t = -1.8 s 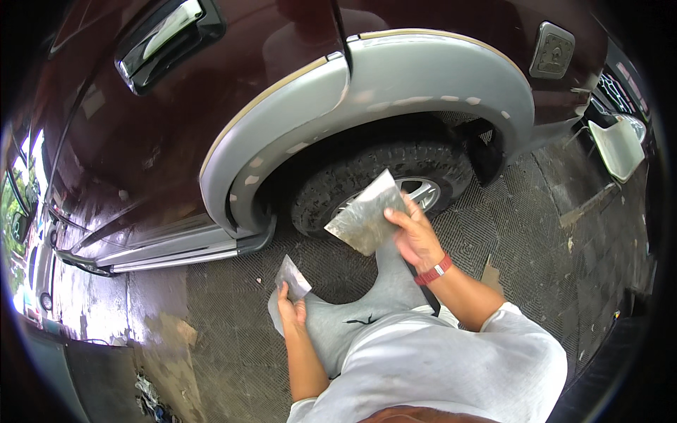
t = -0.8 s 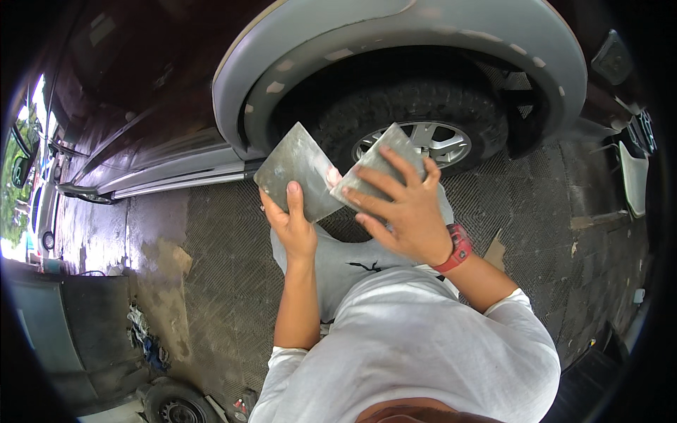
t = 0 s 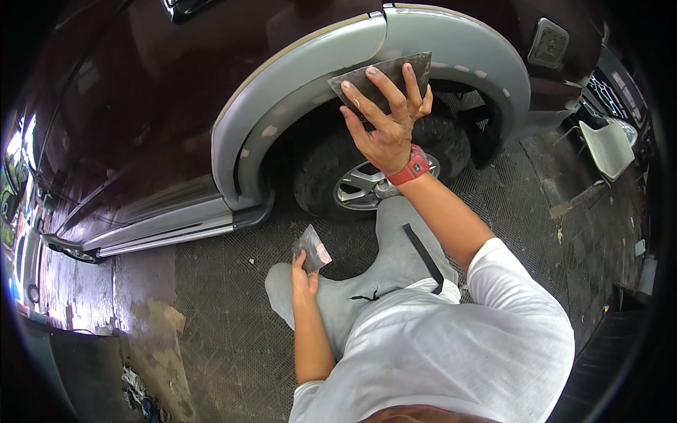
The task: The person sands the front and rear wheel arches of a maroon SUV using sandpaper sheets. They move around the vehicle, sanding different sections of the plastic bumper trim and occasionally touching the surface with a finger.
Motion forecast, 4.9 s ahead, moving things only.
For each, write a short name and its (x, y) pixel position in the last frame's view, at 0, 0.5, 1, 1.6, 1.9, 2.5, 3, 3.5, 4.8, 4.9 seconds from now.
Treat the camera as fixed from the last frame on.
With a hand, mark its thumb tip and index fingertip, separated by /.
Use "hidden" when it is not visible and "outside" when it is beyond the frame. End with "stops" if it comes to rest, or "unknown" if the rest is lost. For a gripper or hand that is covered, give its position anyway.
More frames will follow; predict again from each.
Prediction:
wide metal putty spreader: (382, 87) (379, 85) (360, 94) (344, 96) (339, 96) (387, 87) (393, 76) (369, 91) (390, 99) (389, 98)
right hand: (347, 111)/(342, 94) (341, 107)/(338, 87) (326, 116)/(322, 97) (307, 120)/(302, 103) (305, 121)/(299, 104) (344, 104)/(347, 85) (352, 96)/(356, 77) (324, 110)/(331, 92) (391, 147)/(373, 125) (391, 146)/(373, 124)

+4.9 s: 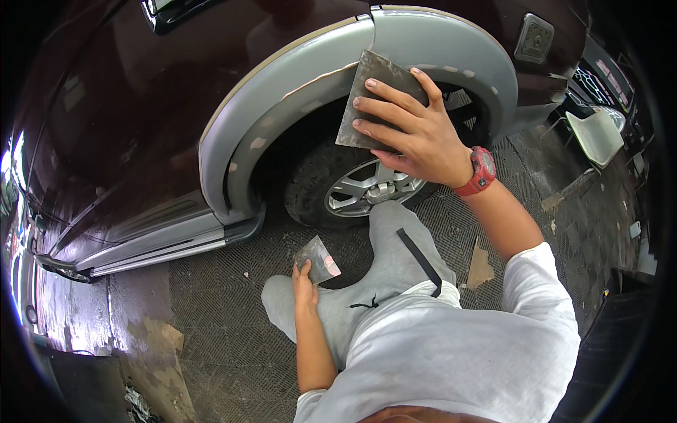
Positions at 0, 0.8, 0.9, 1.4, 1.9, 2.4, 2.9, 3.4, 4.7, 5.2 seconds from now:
metal putty spreader with pink filler blob: (317, 260) (321, 274) (314, 264) (347, 261) (338, 246) (324, 226) (308, 222) (290, 265) (298, 261) (322, 272)
wide metal putty spreader: (381, 103) (317, 234) (343, 209) (387, 225) (375, 221) (367, 217) (383, 214) (446, 121) (402, 64) (335, 214)
left hand: (308, 261)/(305, 253) (305, 265)/(302, 257) (308, 263)/(307, 252) (337, 256)/(335, 239) (326, 247)/(317, 236) (310, 227)/(301, 217) (294, 228)/(280, 219) (282, 266)/(284, 262) (291, 262)/(287, 256) (306, 272)/(306, 249)
right hand: (384, 151)/(365, 130) (336, 254)/(309, 231) (371, 209)/(340, 201) (399, 219)/(390, 207) (382, 248)/(356, 243) (384, 242)/(357, 231) (399, 232)/(370, 231) (454, 156)/(446, 115) (372, 101)/(367, 76) (360, 191)/(333, 193)

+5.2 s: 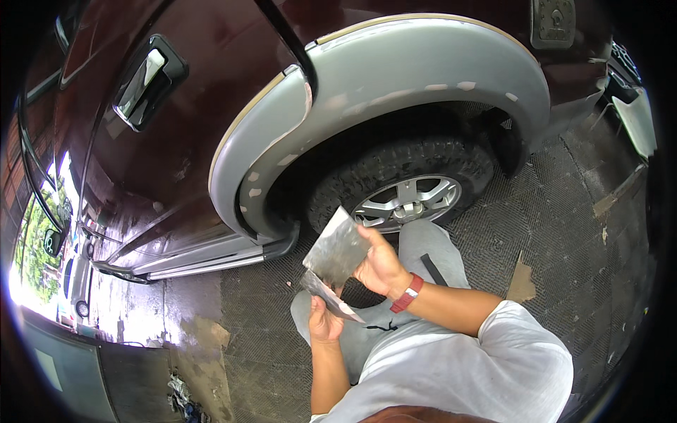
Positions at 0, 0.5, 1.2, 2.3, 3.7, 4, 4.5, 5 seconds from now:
metal putty spreader with pink filler blob: (331, 297) (302, 286) (311, 293) (313, 291) (379, 288) (346, 276) (309, 277) (292, 280)
wide metal putty spreader: (337, 249) (302, 260) (314, 272) (317, 270) (376, 243) (364, 249) (338, 271) (332, 272)
left hand: (315, 297)/(319, 276) (292, 289)/(295, 278) (301, 297)/(305, 288) (304, 295)/(308, 286) (362, 284)/(369, 270) (333, 280)/(334, 268) (300, 283)/(299, 272) (282, 288)/(282, 279)
right hand: (362, 225)/(336, 228) (336, 153)/(322, 87) (315, 185)/(308, 115) (352, 155)/(314, 103) (384, 254)/(379, 241) (385, 264)/(350, 265) (358, 285)/(329, 282) (356, 280)/(322, 288)

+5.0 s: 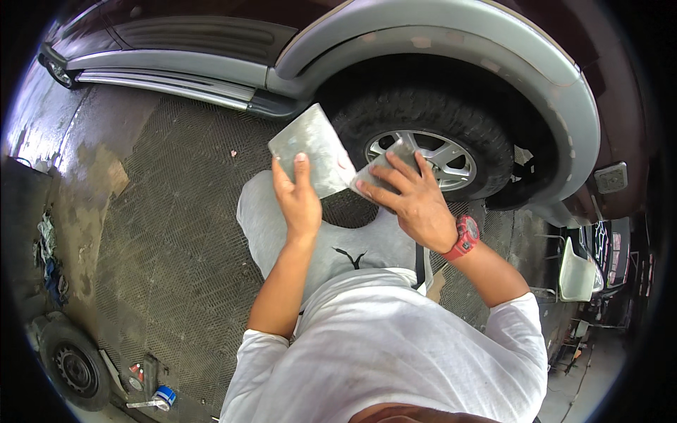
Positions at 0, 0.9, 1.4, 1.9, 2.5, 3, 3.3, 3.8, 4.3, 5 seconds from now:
metal putty spreader with pink filler blob: (312, 152) (315, 164) (314, 164) stops
wide metal putty spreader: (386, 173) (471, 49) (464, 41) (464, 41) (465, 50) (459, 44) (500, 51) (481, 83) (469, 65) (471, 73)
left hand: (296, 154)/(293, 143) (304, 162)/(303, 156) (303, 162)/(302, 156) (302, 162)/(302, 157) stops
right hand: (402, 198)/(364, 185) (475, 80)/(438, 34) (470, 73)/(438, 28) (470, 72)/(438, 28) (474, 79)/(440, 37) (469, 74)/(433, 34) (501, 76)/(475, 32) (488, 111)/(463, 66) (470, 90)/(446, 53) (454, 102)/(450, 52)

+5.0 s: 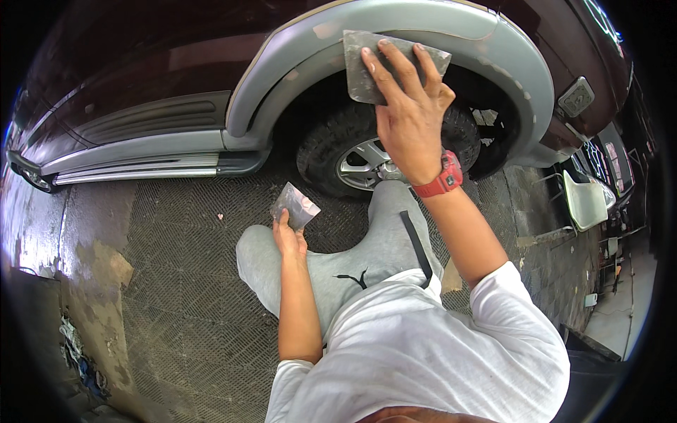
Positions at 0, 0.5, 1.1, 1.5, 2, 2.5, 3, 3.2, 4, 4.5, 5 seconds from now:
metal putty spreader with pink filler blob: (295, 207) (295, 208) (295, 208) (294, 208) (327, 225) (360, 211) (367, 189) (385, 185) (443, 150) (445, 151) (431, 156)
wide metal putty spreader: (395, 69) (358, 75) (348, 90) (352, 86) (388, 208) (407, 189) (408, 198) (430, 197) (494, 188) (533, 179) (543, 145)
left hand: (284, 208)/(283, 205) (284, 209)/(282, 205) (284, 209)/(283, 204) (283, 210)/(283, 206) (317, 219)/(318, 210) (351, 204)/(343, 192) (363, 183)/(355, 174) (382, 175)/(373, 165) (447, 143)/(435, 132) (450, 142)/(436, 130) (435, 148)/(421, 136)
right hand: (390, 102)/(366, 59) (364, 101)/(332, 72) (354, 116)/(325, 82) (354, 119)/(330, 80) (397, 200)/(388, 193) (399, 213)/(387, 195) (407, 227)/(401, 205) (434, 215)/(432, 191) (495, 198)/(490, 181) (537, 190)/(535, 181) (545, 151)/(546, 142)

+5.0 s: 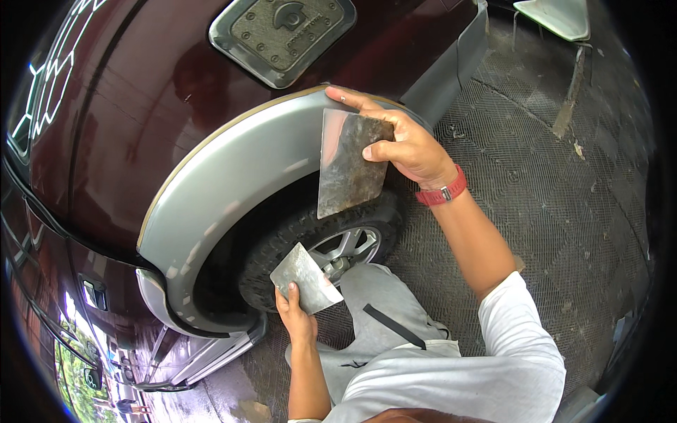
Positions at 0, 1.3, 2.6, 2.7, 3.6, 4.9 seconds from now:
metal putty spreader with pink filler blob: (305, 280) (341, 295) (322, 300) (323, 299) (321, 303) (357, 301)
wide metal putty spreader: (352, 161) (389, 272) (388, 240) (399, 214) (402, 239) (414, 332)
left hand: (291, 283)/(288, 270) (330, 290)/(333, 278) (308, 300)/(308, 290) (308, 298)/(308, 288) (305, 303)/(303, 292) (340, 303)/(345, 288)
right hand: (368, 157)/(354, 146) (387, 268)/(378, 247) (399, 257)/(380, 236) (409, 227)/(394, 200) (426, 225)/(399, 222) (401, 356)/(388, 338)

